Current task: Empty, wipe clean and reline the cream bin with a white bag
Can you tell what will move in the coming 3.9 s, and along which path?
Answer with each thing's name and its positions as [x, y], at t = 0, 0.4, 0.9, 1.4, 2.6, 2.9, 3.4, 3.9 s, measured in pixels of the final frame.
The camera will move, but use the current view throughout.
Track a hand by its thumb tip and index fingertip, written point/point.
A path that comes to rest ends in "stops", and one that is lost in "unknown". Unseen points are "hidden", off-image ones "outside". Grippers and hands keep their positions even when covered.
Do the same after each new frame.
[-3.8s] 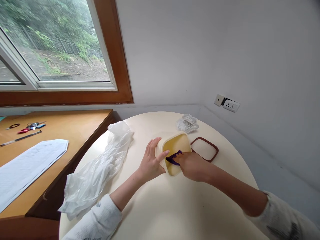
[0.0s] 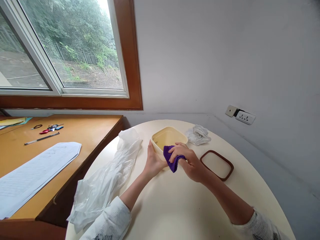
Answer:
purple cloth: [171, 157] [194, 138] [186, 125] [183, 135] [173, 155] [195, 155] [193, 181] [211, 183]
right hand: [179, 158]/[171, 165] [198, 135]/[193, 137] [190, 121]/[184, 117] [188, 137]/[181, 132] [183, 162]/[170, 160] [202, 157]/[191, 152] [194, 172]/[187, 170] [207, 169]/[207, 166]

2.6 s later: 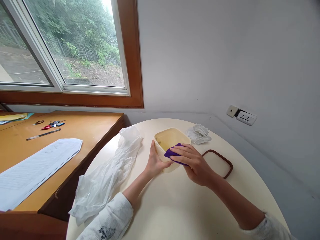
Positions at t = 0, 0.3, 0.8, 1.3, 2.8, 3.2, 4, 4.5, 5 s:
cream plastic bin: [171, 148] [171, 148] [163, 143] [164, 139] stops
purple cloth: [174, 153] [195, 153] [192, 179] [210, 181] [173, 164] [165, 180] [168, 197] [182, 205] [176, 195]
brown bin rim ring: [217, 164] [217, 164] [217, 164] [217, 164] [180, 187] [177, 182] [177, 181] [177, 183] [185, 174]
right hand: [183, 160]/[170, 157] [202, 155]/[191, 150] [194, 170]/[186, 168] [206, 168]/[206, 165] [176, 164]/[172, 158] [169, 184]/[160, 180] [165, 196]/[167, 191] [182, 210]/[178, 204] [177, 197]/[176, 191]

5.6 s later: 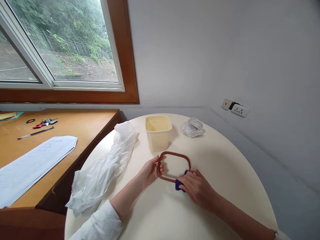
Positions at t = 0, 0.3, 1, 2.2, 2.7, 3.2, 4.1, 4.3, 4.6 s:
purple cloth: [181, 183] [171, 185] [175, 190] [198, 161] [205, 163] [216, 162] [222, 170] stops
brown bin rim ring: [174, 167] [175, 165] [170, 171] [168, 178] [170, 177] [172, 174] [204, 157] [215, 159] [219, 165]
left hand: [161, 157]/[164, 160] [160, 159]/[166, 159] [162, 157]/[160, 168] [163, 162]/[159, 167] [162, 164]/[165, 162] [163, 163]/[165, 156] [164, 165]/[166, 158] [162, 165]/[165, 160] [159, 163]/[161, 162]
right hand: [181, 183]/[178, 182] [173, 185]/[171, 182] [176, 194]/[174, 191] [206, 152]/[197, 150] [207, 157]/[204, 158] [219, 158]/[222, 151] [219, 156]/[217, 150] [232, 161]/[231, 156] [233, 166]/[232, 163]

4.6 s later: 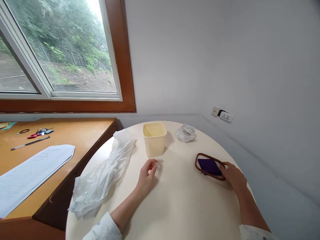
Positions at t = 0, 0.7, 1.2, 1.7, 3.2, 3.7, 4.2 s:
cream plastic bin: [154, 139] [154, 139] [152, 144] [155, 147] [165, 156] [173, 151] [171, 152]
large white plastic bag: [103, 175] [103, 175] [103, 175] [103, 175] [103, 175] [103, 175] [111, 166]
left hand: [157, 164]/[158, 164] [147, 158]/[142, 147] [145, 154]/[143, 148] [145, 155]/[142, 151] unknown
right hand: [221, 166]/[222, 164] [173, 160]/[174, 147] [163, 174]/[160, 157] [167, 159]/[165, 147] [175, 158]/[174, 152] [181, 154]/[178, 155] [181, 155]/[178, 155]

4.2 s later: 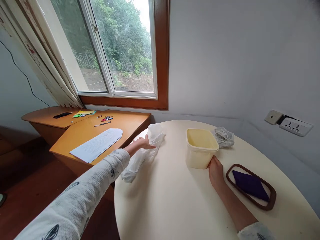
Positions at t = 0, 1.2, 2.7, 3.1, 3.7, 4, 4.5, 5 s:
large white plastic bag: [145, 148] [168, 128] [211, 136] [196, 114] [192, 119] [196, 123] [213, 123] [207, 115]
left hand: [157, 146]/[149, 135] [166, 121]/[168, 110] [180, 135]/[187, 132] [173, 133]/[172, 133] [185, 138]/[184, 137] [189, 155]/[191, 154] [186, 163]/[192, 162] [172, 131]/[174, 127]
right hand: [209, 157]/[206, 156] [242, 131]/[237, 129] unknown

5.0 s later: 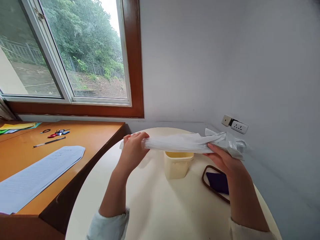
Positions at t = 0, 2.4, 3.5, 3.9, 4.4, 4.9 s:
large white plastic bag: [182, 143] [189, 157] [181, 136] [184, 137] [177, 162] [175, 169]
left hand: [148, 147]/[149, 142] [183, 151]/[183, 148] [150, 138]/[145, 145] [142, 146]/[137, 153] [138, 153]/[135, 156] [155, 160]/[161, 146]

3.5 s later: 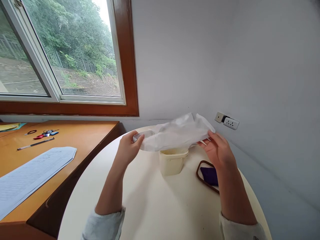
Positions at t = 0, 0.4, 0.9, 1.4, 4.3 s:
cream plastic bin: [173, 159] [173, 159] [173, 159] [173, 159] [165, 173]
large white plastic bag: [175, 133] [179, 134] [172, 159] [170, 166] [164, 184]
left hand: [144, 136]/[139, 143] [136, 144]/[131, 152] [132, 152]/[129, 155] [150, 158]/[156, 144] [163, 188]/[144, 153]
right hand: [209, 131]/[206, 129] [216, 134]/[213, 132] [209, 171]/[209, 165] [193, 167]/[189, 157] [163, 184]/[168, 160]

